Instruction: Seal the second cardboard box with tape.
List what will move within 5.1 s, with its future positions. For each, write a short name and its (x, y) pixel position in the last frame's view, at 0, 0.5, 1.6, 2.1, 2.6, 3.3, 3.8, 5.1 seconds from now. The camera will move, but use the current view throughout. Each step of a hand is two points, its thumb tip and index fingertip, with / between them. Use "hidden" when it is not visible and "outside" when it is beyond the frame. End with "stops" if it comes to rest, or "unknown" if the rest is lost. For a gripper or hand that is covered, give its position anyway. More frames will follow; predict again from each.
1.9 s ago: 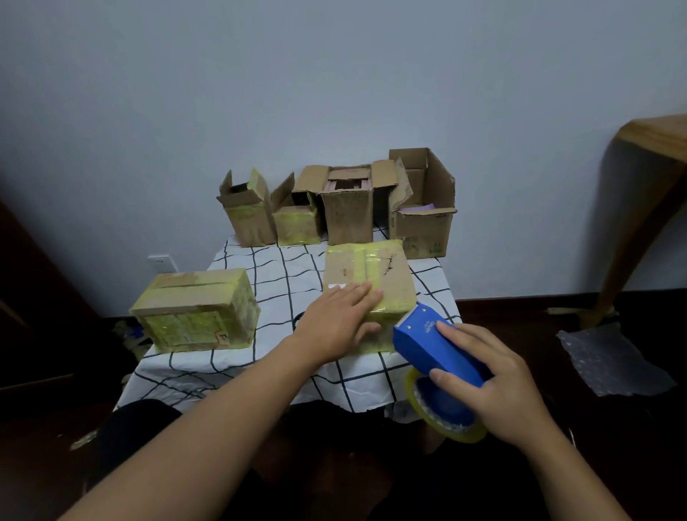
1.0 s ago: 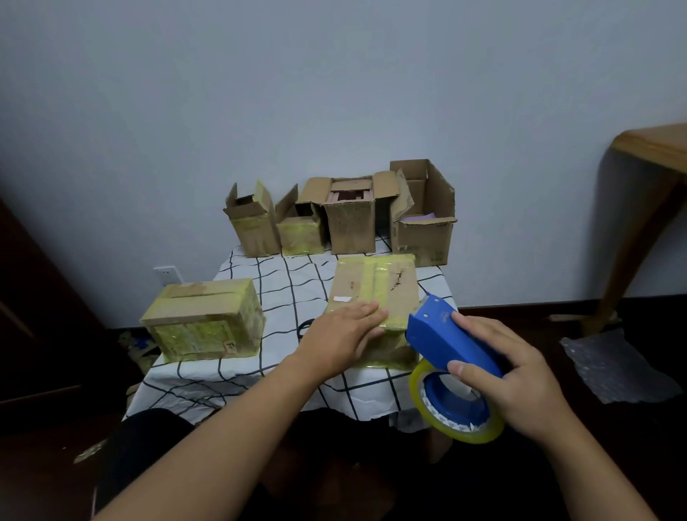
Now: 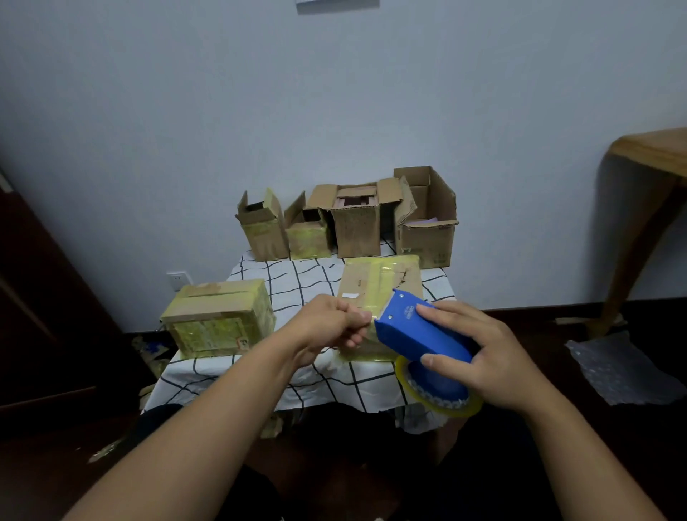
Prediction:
blue tape dispenser with yellowish tape roll: (429, 350) (439, 319) (431, 316) (432, 316) (424, 319) (461, 324) (463, 318) (458, 329)
left hand: (365, 321)/(367, 327) (334, 314)/(333, 323) (332, 312)/(320, 346) (353, 333)/(364, 312) (353, 334)/(366, 313) (356, 333)/(361, 311) (352, 341)/(371, 308) (370, 339)/(377, 303)
right hand: (426, 360)/(415, 304) (426, 325)/(406, 289) (411, 310)/(388, 285) (409, 310)/(387, 284) (404, 314)/(385, 283) (450, 326)/(429, 294) (451, 322)/(431, 289) (457, 337)/(440, 298)

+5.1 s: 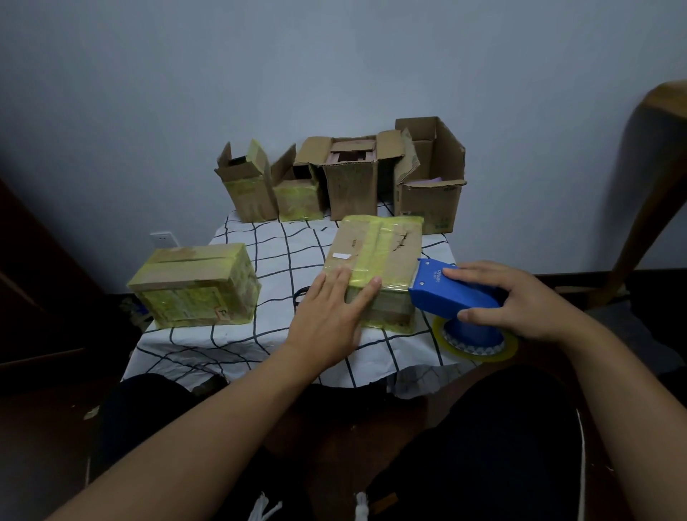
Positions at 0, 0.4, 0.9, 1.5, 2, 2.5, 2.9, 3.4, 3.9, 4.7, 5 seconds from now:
blue tape dispenser with yellowish tape roll: (460, 306) (464, 307) (453, 307) (452, 315) (483, 318) (486, 315) (516, 330) (427, 218) (391, 216) (394, 218) (386, 220)
left hand: (360, 314)/(369, 274) (391, 300)/(398, 277) (362, 297)/(389, 272) (389, 306)/(398, 279) (389, 310)/(402, 279) (400, 306)/(403, 281) (403, 303)/(403, 281) (401, 326)/(398, 283) (389, 315)/(374, 269) (319, 278)/(317, 288) (322, 281)/(314, 276)
right hand: (459, 315)/(442, 271) (460, 313)/(452, 267) (447, 309)/(444, 265) (446, 315)/(442, 271) (476, 325)/(459, 281) (454, 314)/(426, 288) (476, 318)/(453, 303) (420, 209)/(434, 172) (383, 204)/(394, 170) (388, 201)/(398, 170) (377, 205)/(386, 172)

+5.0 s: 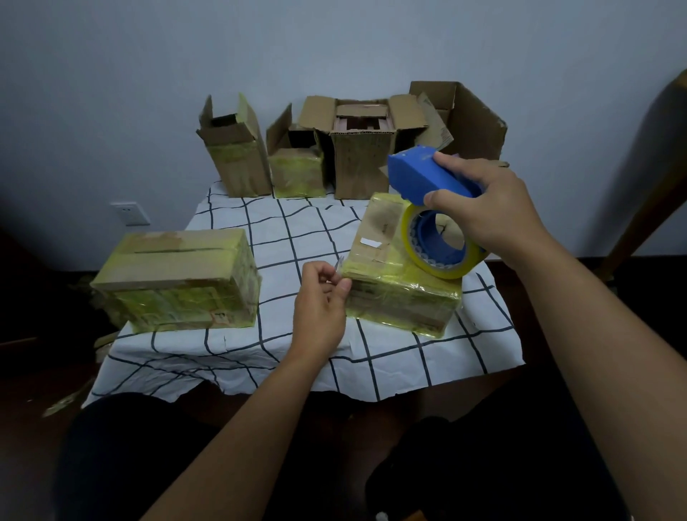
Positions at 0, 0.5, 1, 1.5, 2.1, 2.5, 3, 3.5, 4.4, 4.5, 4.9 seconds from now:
left hand: (345, 280)/(336, 273) (371, 298)/(344, 267) (369, 284)/(355, 262) (386, 290)/(361, 264) (401, 285)/(359, 264) (418, 297)/(356, 264) (432, 303)/(365, 262) (459, 308)/(395, 274) (478, 297)/(398, 273) (475, 303)/(399, 276) (447, 308)/(429, 285)

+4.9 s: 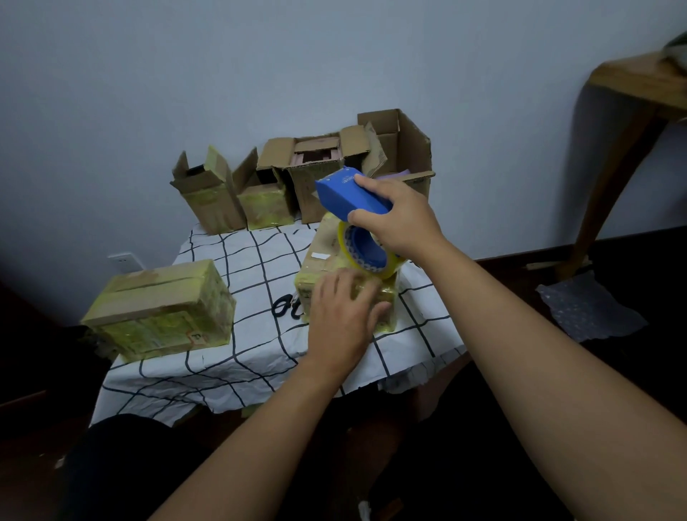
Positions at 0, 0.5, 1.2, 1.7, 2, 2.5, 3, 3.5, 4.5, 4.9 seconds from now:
blue tape dispenser with yellowish tape roll: (360, 221) (360, 222) (358, 223) (357, 223) (359, 224) (358, 224) (357, 224) (357, 224) (402, 189) (399, 212)
left hand: (385, 301)/(369, 284) (386, 288)/(374, 290) (347, 287)/(340, 284) (310, 285)/(305, 276) (303, 285)/(302, 272) (298, 299)/(292, 270) (299, 291)/(301, 279) (299, 284)/(305, 269) (281, 282)/(290, 256) (387, 303)/(351, 279)
right hand: (350, 210)/(357, 172) (350, 212)/(358, 173) (348, 213)/(355, 175) (347, 215)/(354, 176) (347, 215)/(354, 176) (346, 215)/(353, 175) (347, 215)/(353, 175) (347, 214)/(353, 174) (391, 168)/(401, 124) (389, 194)/(397, 151)

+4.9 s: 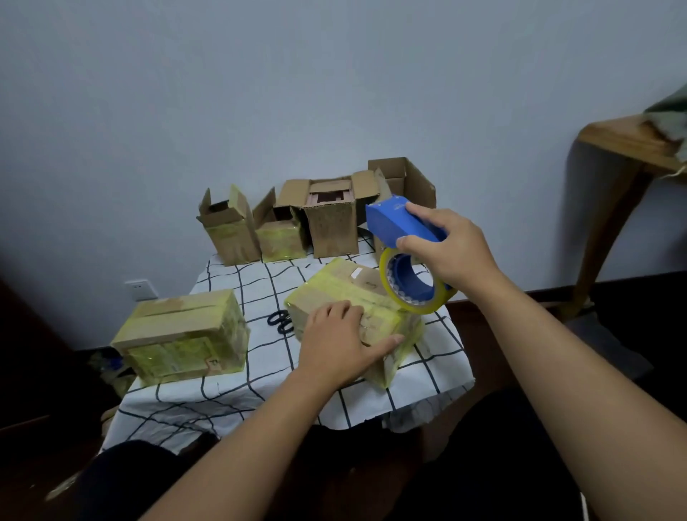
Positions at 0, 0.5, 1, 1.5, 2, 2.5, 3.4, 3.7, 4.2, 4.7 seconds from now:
blue tape dispenser with yellowish tape roll: (409, 254) (413, 286) (423, 327) (410, 350) (404, 347) (402, 339) (449, 317) (455, 318) (456, 309) (452, 304)
left hand: (397, 336)/(363, 313) (331, 333)/(335, 317) (331, 310)/(356, 346) (336, 317)/(342, 334) (340, 346)/(344, 348) (318, 329)/(321, 334) (309, 324)/(313, 335) (312, 318)/(316, 331) (311, 314)/(314, 330) (307, 318)/(310, 329)
right hand: (401, 238)/(408, 201) (406, 277)/(409, 235) (415, 320)/(401, 277) (401, 347)/(379, 302) (399, 351)/(373, 304) (394, 343)/(371, 302) (436, 324)/(409, 284) (437, 319)/(411, 283) (430, 319)/(412, 276) (426, 308)/(408, 272)

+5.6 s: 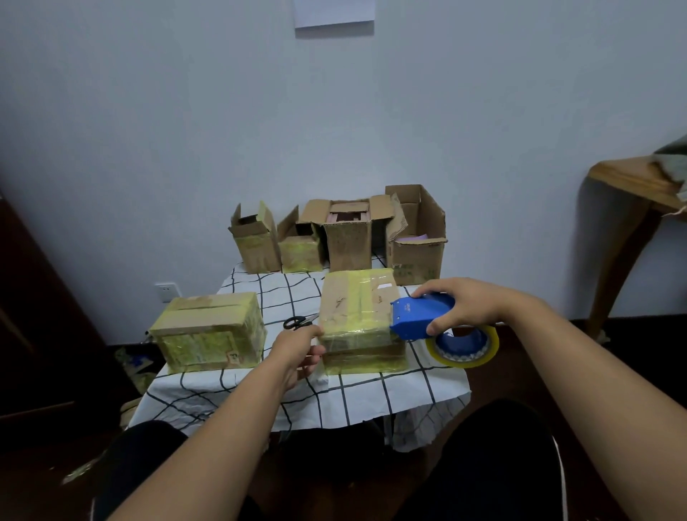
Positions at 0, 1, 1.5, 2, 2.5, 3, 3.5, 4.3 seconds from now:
blue tape dispenser with yellowish tape roll: (445, 327) (446, 335) (449, 336) (449, 335) (452, 335) (457, 339) (462, 341) (482, 339)
left hand: (319, 331)/(320, 338) (359, 357)/(369, 329) (391, 343)/(387, 311) (382, 366)/(390, 333) (383, 337)/(400, 307) (384, 341)/(399, 312) (386, 343)/(398, 314) (387, 346)/(400, 314)
right hand: (425, 329)/(410, 296) (430, 336)/(419, 301) (432, 338)/(422, 302) (434, 336)/(422, 303) (443, 333)/(429, 300) (448, 335)/(433, 303) (456, 338)/(440, 307) (464, 338)/(441, 306)

